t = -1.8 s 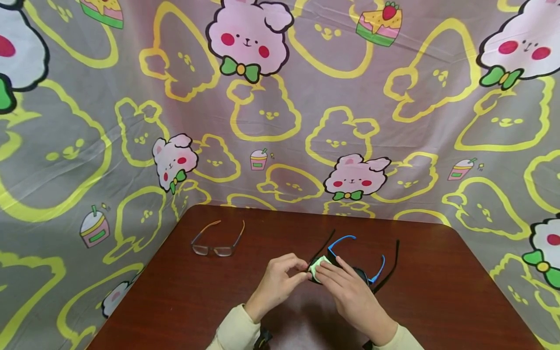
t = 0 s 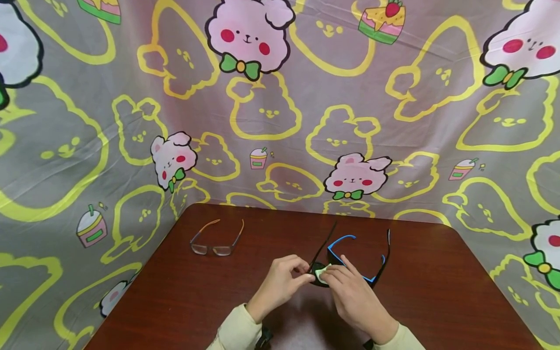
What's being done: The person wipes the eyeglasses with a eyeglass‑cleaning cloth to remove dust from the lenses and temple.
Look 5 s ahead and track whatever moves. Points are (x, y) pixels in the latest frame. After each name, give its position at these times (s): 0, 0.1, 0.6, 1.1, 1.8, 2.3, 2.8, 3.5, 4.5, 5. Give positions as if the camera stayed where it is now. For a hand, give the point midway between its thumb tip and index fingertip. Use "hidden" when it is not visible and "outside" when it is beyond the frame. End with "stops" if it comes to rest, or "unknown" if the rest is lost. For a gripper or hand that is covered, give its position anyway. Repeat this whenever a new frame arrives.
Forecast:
black sunglasses: (343, 272) (343, 272) (334, 274) (322, 279) (308, 289) (306, 292) (307, 303) (303, 302) (305, 305) (306, 314)
light green cleaning cloth: (323, 274) (323, 275) (323, 275) (326, 275) (331, 271) (337, 261) (328, 259) (322, 263) (325, 273) (325, 282)
left hand: (312, 277) (312, 276) (306, 269) (304, 267) (305, 266) (308, 270) (314, 280) (312, 275) (316, 281) (315, 284)
right hand: (325, 281) (324, 283) (328, 279) (332, 277) (339, 272) (346, 260) (335, 263) (321, 278) (321, 277) (325, 281)

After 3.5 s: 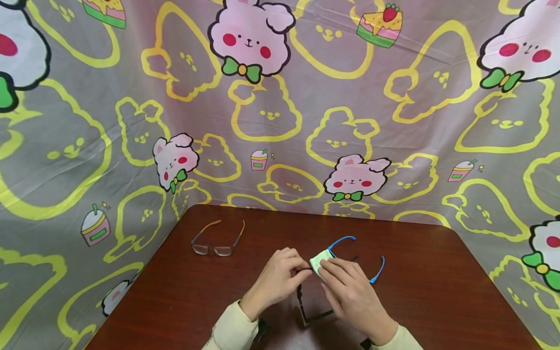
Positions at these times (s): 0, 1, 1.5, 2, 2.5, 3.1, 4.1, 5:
black sunglasses: (303, 300) (304, 304) (305, 313) (301, 311) (300, 309) (297, 309) (293, 311) (289, 309)
light green cleaning cloth: (321, 262) (324, 272) (325, 281) (331, 280) (338, 280) (341, 281) stops
left hand: (311, 275) (316, 280) (314, 283) (311, 282) (307, 280) (304, 277) (298, 276) (293, 274)
right hand: (320, 277) (321, 276) (324, 280) (329, 278) (335, 276) (339, 275) stops

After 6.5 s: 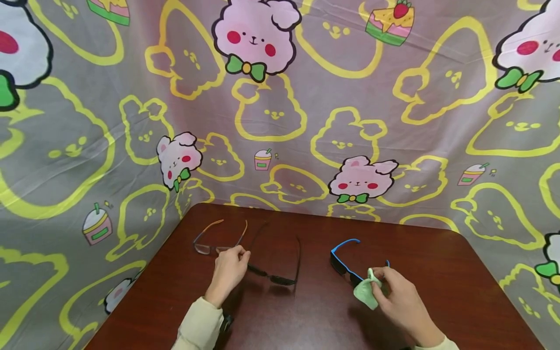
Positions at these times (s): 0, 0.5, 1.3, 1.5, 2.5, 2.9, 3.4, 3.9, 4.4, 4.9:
black sunglasses: (270, 273) (273, 266) (272, 258) stops
light green cleaning cloth: (367, 290) (360, 297) (365, 301) (366, 301) (364, 297) (363, 305) (370, 307) (369, 306) stops
left hand: (248, 256) (250, 251) (249, 247) (248, 247) (306, 257) (322, 256) (331, 257) (329, 263) (331, 266) (334, 269)
right hand: (372, 280) (366, 286) (366, 289) (364, 283) (370, 295) (365, 299) (371, 302) (371, 300) stops

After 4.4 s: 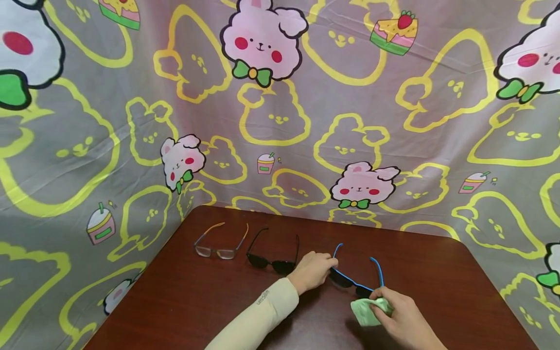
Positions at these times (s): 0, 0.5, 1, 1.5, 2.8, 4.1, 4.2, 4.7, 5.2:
blue-framed sunglasses: (353, 283) (357, 284) (358, 284) (363, 274) (343, 247) (345, 262) (344, 261) (345, 262) (340, 257)
light green cleaning cloth: (368, 311) (367, 309) (375, 298) (383, 284) (390, 276) (380, 265) (379, 265) (380, 263) (374, 256)
left hand: (332, 271) (335, 274) (335, 275) (339, 267) (314, 250) (315, 263) stops
right hand: (370, 305) (370, 302) (379, 294) (392, 284) (399, 275) (381, 258) (381, 258) (379, 260) (374, 262)

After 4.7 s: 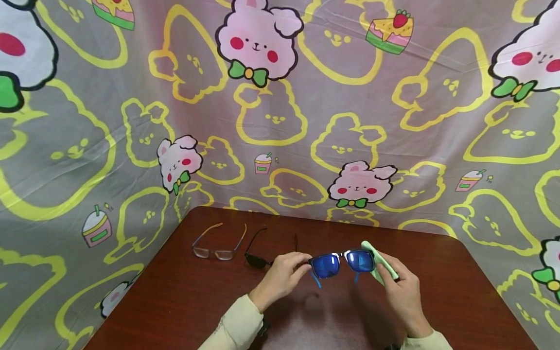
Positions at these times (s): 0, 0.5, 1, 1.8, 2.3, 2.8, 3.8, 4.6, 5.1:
light green cleaning cloth: (378, 262) (372, 255) (368, 254) (364, 261) (361, 260) (358, 260) (349, 262) (345, 264) (344, 265)
right hand: (377, 259) (372, 261) (370, 265) (362, 269) (360, 269) (356, 270) (346, 273) (342, 276) (341, 276)

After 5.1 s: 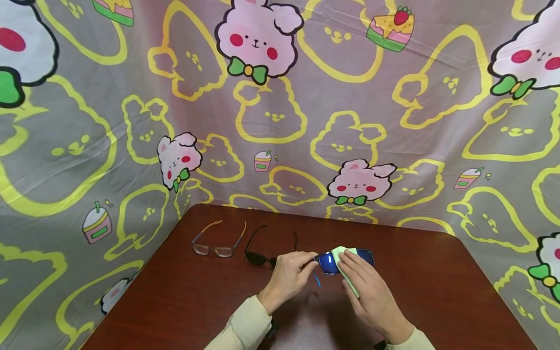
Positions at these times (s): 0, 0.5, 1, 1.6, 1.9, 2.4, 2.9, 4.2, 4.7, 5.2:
blue-framed sunglasses: (346, 260) (346, 261) (346, 261) (346, 259) (346, 260) (346, 260) (346, 260) (344, 256) (339, 248) (336, 247)
light green cleaning cloth: (343, 262) (339, 262) (337, 261) (335, 261) (334, 261) (334, 262) (334, 264) (334, 273) (336, 284) (349, 287)
left hand: (319, 261) (320, 261) (321, 261) (320, 260) (321, 261) (321, 261) (322, 262) (317, 258) (313, 254) (308, 253)
right hand: (340, 272) (337, 274) (334, 275) (333, 276) (332, 276) (331, 277) (330, 275) (333, 285) (339, 290) (354, 286)

